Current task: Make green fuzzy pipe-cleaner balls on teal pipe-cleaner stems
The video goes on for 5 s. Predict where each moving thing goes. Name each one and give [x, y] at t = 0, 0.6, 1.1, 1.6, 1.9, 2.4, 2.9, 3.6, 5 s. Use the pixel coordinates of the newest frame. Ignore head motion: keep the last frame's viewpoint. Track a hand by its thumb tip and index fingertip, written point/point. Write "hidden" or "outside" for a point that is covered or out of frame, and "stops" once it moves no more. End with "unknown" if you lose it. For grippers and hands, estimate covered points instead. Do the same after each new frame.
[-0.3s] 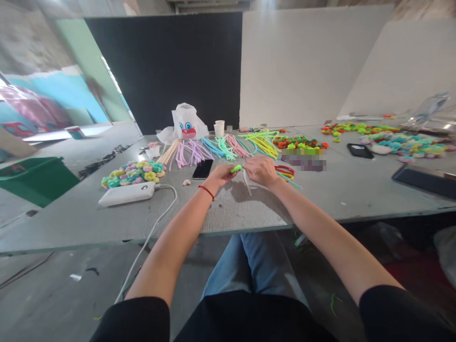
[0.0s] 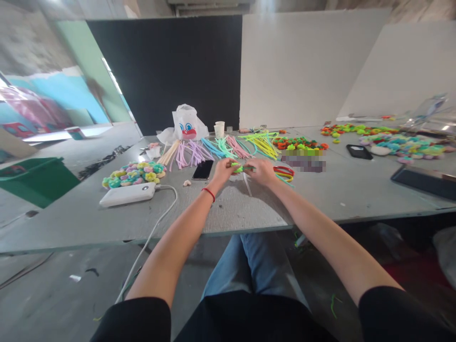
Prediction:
left hand: [241, 165]/[237, 165] [245, 165]/[241, 166] [238, 163]/[237, 167] [239, 164]/[237, 168] [236, 157]/[238, 163] [238, 155]/[238, 162] [240, 157]/[240, 161] [242, 165]/[240, 164] [245, 172]/[241, 175]
right hand: [244, 170]/[244, 171] [244, 170]/[244, 174] [245, 169]/[247, 174] [244, 171]/[244, 175] [246, 166]/[246, 169] [245, 167]/[245, 170] [244, 166]/[245, 170] [245, 166]/[245, 169] [247, 176]/[244, 180]

